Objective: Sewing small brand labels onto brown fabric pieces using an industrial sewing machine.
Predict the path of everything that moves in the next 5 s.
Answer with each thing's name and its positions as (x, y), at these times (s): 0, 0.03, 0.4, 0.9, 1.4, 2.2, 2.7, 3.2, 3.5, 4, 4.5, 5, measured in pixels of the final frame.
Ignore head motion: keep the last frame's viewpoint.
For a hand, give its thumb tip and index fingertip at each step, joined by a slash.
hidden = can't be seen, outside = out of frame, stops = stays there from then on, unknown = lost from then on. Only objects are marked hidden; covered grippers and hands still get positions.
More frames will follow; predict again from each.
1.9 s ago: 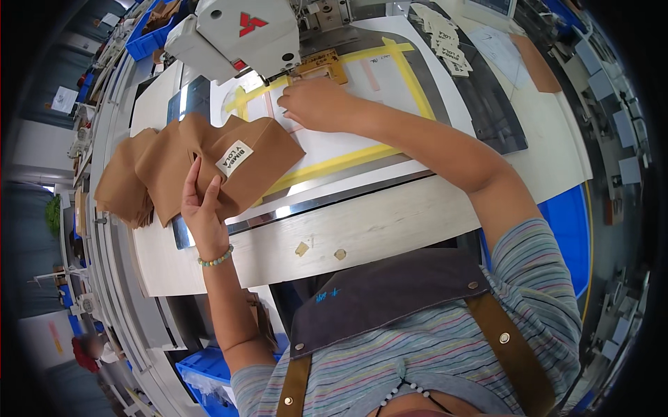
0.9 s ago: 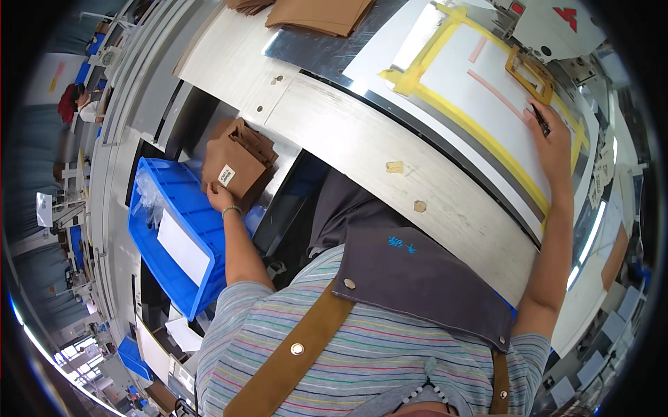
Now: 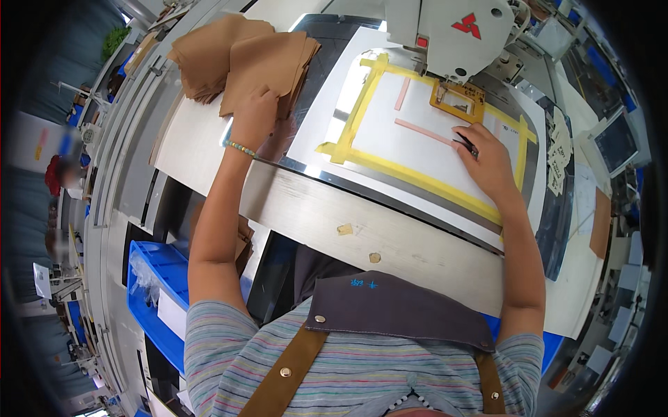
brown fabric piece: (265, 69) (265, 67) (290, 40) (354, 87) (395, 90) (448, 114) (454, 116) (458, 117) stops
black thread snips: (468, 145) (467, 146) (467, 142) (400, 139) (428, 145) (470, 168) (475, 174) (475, 186) (473, 189) (477, 181) (477, 182) (552, 166)
left hand: (275, 99)/(275, 94) (269, 94)/(269, 92) (310, 47)/(308, 48) (374, 126)/(380, 117) (335, 123)/(351, 113) (388, 139)/(404, 121) (391, 140)/(408, 122) (385, 136)/(405, 119) (384, 137)/(399, 117) stops
right hand: (457, 146)/(458, 132) (457, 146)/(457, 132) (456, 145)/(458, 129) (409, 133)/(402, 125) (440, 138)/(436, 133) (482, 164)/(479, 159) (485, 172)/(482, 156) (483, 181)/(480, 154) (481, 181)/(478, 158) (484, 179)/(480, 146) (483, 173)/(483, 150) (551, 171)/(554, 170)

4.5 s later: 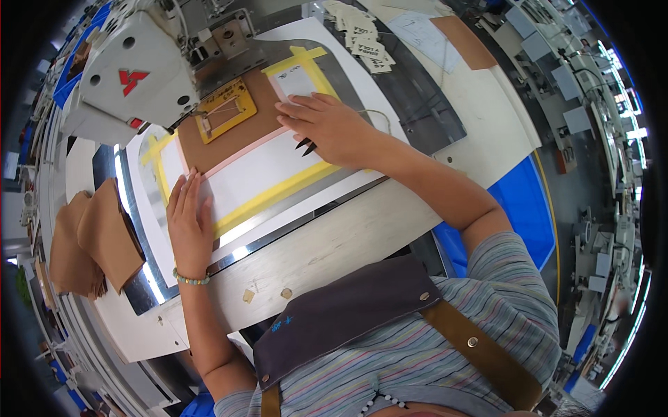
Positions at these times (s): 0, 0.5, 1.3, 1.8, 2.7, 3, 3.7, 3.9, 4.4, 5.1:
small white brand label: hidden (362, 44) (188, 138) (196, 131) (207, 124) (211, 121) (211, 109) (210, 105) (197, 125) (197, 125)
black thread snips: (307, 146) (368, 52) (234, 136) (242, 120) (250, 122) (244, 124) (278, 87) (289, 77) (319, 51) (309, 66)
left hand: (204, 200)/(198, 175) (205, 200)/(199, 174) (213, 189)/(206, 161) (225, 151)/(219, 128) (204, 151)/(202, 134) (188, 168)/(188, 151) (187, 172)/(186, 156) (185, 172)/(184, 156) (211, 151)/(204, 126) (209, 152)/(208, 128)
right hand: (304, 133)/(285, 116) (371, 56)/(373, 52) (237, 123)/(230, 119) (252, 108)/(243, 110) (254, 116)/(224, 119) (252, 113)/(224, 120) (246, 102)/(220, 108) (244, 102)/(224, 107) (312, 52)/(300, 45) (302, 63)/(288, 62)

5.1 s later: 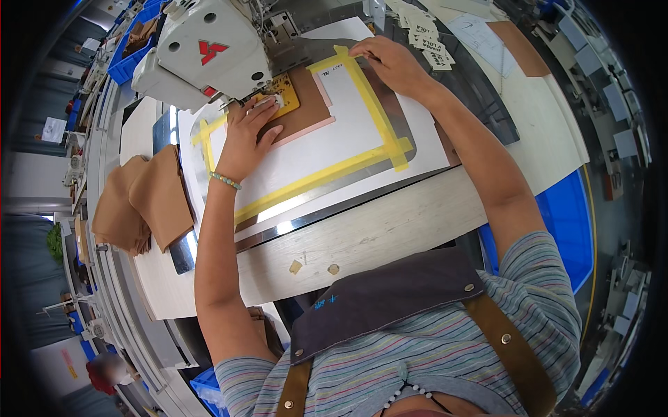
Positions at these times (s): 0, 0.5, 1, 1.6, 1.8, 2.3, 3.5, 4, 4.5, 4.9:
brown fabric piece: (285, 111) (285, 111) (285, 111) (285, 111) (285, 111) (296, 104) (228, 193) (191, 328) (247, 343) (232, 332)
small white brand label: (272, 101) (272, 101) (272, 101) (272, 101) (272, 101) (294, 96) (214, 205) (194, 331) (248, 351) hidden
black thread snips: (374, 58) (367, 62) (366, 67) (361, 69) (355, 79) (303, 123) hidden (350, 86) (348, 96) (348, 101)
left hand: (274, 128)/(275, 107) (272, 126)/(274, 108) (264, 114)/(266, 100) (241, 135)/(229, 124) (249, 129)/(245, 121) (247, 122)/(248, 117) (212, 201)/(195, 180) (203, 345)/(181, 343) (253, 357)/(242, 358) (180, 265)/(167, 258)
right hand: (368, 55)/(354, 53) (364, 62)/(350, 58) (362, 67)/(350, 63) (361, 72)/(345, 67) (351, 80)/(334, 72) (309, 122)/(302, 117) (273, 129)/(281, 126) (334, 96)/(333, 85) (334, 106)/(332, 93) (337, 110)/(334, 98)

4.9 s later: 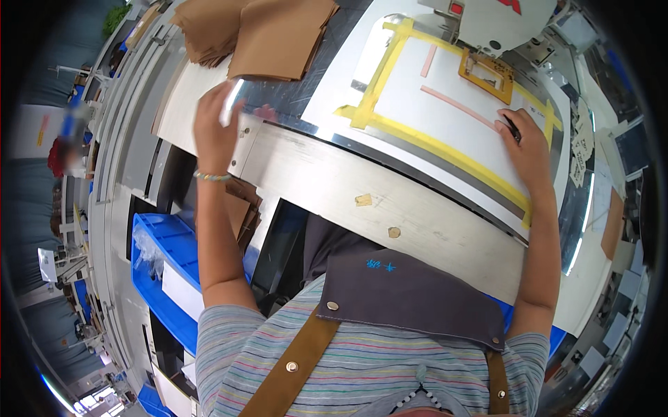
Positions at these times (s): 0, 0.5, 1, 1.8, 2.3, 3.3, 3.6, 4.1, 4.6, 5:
brown fabric piece: (280, 38) (282, 33) (300, 15) (368, 41) (369, 47) (401, 60) (419, 61) (451, 73) (480, 88) (481, 88)
brown fabric piece: hidden hidden hidden hidden (324, 77) (341, 58) (353, 48) (375, 42) (383, 44) (383, 44)
black thread snips: (512, 128) (511, 128) (520, 124) (414, 84) (428, 90) (452, 103) (461, 114) (484, 124) (506, 147) (506, 150)
left hand: (239, 102)/(233, 85) (281, 73)/(287, 67) (290, 13)/(290, 11) (397, 79)/(401, 76) (313, 30)/(323, 18) (368, 107)/(380, 95) (377, 99)/(392, 89) (398, 87)/(409, 79) (418, 87)/(431, 81) (411, 93)/(434, 75)
right hand: (501, 124)/(504, 114) (500, 126)/(503, 116) (502, 119)/(505, 106) (421, 86)/(416, 81) (424, 91)/(420, 84) (463, 100)/(458, 89) (472, 109)/(469, 100) (493, 121)/(492, 117) (517, 145)/(514, 134) (514, 148)/(512, 136)

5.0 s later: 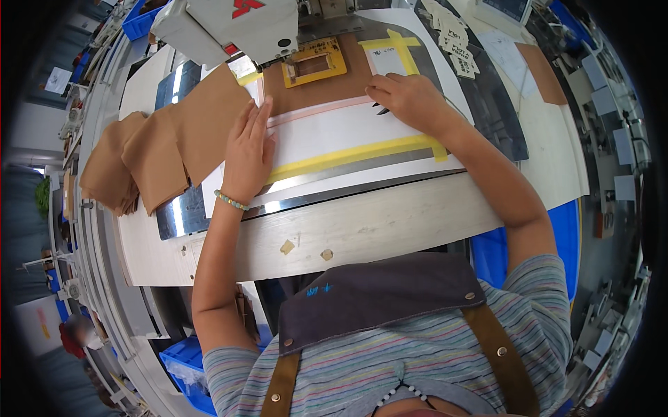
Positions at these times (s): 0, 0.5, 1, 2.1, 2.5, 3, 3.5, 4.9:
small white brand label: hidden hidden hidden hidden (439, 34) (298, 72) (300, 71) (308, 71)
black thread snips: (382, 108) (395, 121) (394, 128) (462, 44) (446, 31) (392, 52) (330, 85) hidden
left hand: (267, 135)/(271, 107) (268, 140)/(272, 109) (268, 140)/(275, 112) outside (251, 365)/(254, 361) (297, 166)/(305, 151) (304, 111)/(299, 83) (268, 125)/(269, 107)
right hand: (388, 100)/(376, 93) (397, 109)/(372, 91) (393, 119)/(371, 97) (463, 48)/(466, 44) (446, 37)/(449, 31) (325, 77)/(316, 72) (338, 80)/(324, 73) (338, 77)/(307, 77)

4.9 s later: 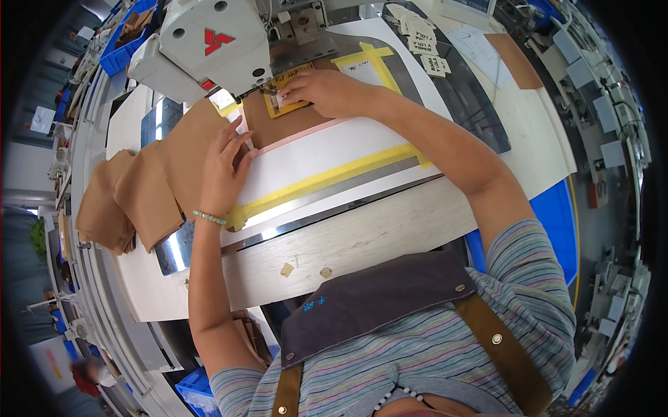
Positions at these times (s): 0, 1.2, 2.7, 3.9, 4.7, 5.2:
black thread snips: hidden hidden hidden (427, 79) (492, 148) (486, 146)
left hand: (252, 154)/(251, 136) (265, 130)/(263, 105) (271, 125)/(269, 106) (324, 170)/(332, 147) (441, 172)/(449, 147) (459, 165)/(466, 155)
right hand: (314, 97)/(284, 100) (345, 54)/(326, 48) (336, 45)/(318, 45) (425, 105)/(424, 77) (485, 157)/(484, 134) (482, 155)/(480, 133)

